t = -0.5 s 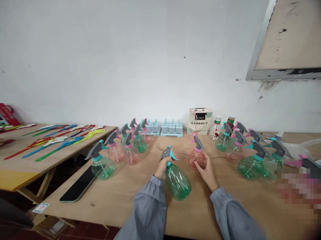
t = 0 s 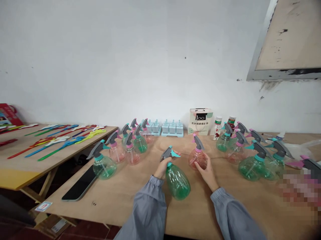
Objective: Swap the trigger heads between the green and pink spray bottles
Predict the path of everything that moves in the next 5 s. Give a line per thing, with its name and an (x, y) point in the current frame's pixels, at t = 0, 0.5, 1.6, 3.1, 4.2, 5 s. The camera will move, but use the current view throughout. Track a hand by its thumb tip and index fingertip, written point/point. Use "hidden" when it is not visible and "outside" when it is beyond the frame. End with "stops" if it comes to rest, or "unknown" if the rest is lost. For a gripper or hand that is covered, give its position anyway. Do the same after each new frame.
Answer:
green spray bottle with grey and teal trigger: (177, 179) (136, 176) (121, 167) stops
pink spray bottle with grey and pink trigger: (198, 156) (199, 156) (199, 157) (198, 157) (198, 157) (177, 167)
left hand: (174, 159)/(176, 154) (142, 155)/(140, 155) (125, 161)/(116, 161) (116, 166)/(105, 164) (127, 166)/(114, 166) (182, 157)/(177, 148)

